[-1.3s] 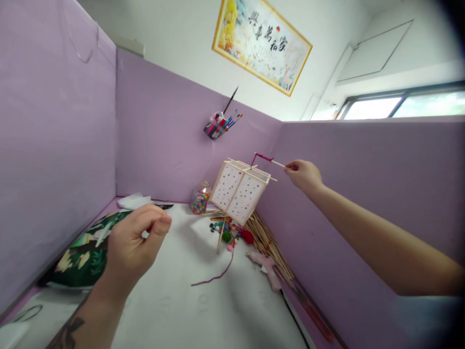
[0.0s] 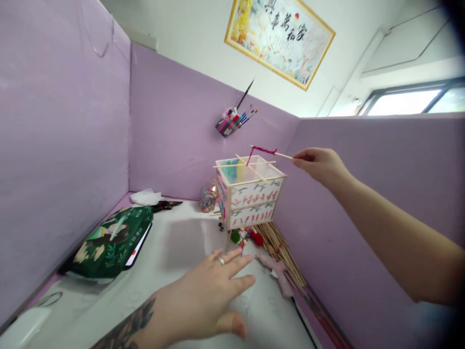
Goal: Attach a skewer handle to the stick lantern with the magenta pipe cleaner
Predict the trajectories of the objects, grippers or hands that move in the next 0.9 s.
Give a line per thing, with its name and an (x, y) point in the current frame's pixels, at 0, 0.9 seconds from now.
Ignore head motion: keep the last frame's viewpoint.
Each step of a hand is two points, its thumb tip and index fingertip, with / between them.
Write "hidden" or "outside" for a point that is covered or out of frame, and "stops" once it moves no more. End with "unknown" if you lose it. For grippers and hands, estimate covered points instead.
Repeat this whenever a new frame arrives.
left hand: (254, 343)/(257, 278) (140, 199)/(135, 204)

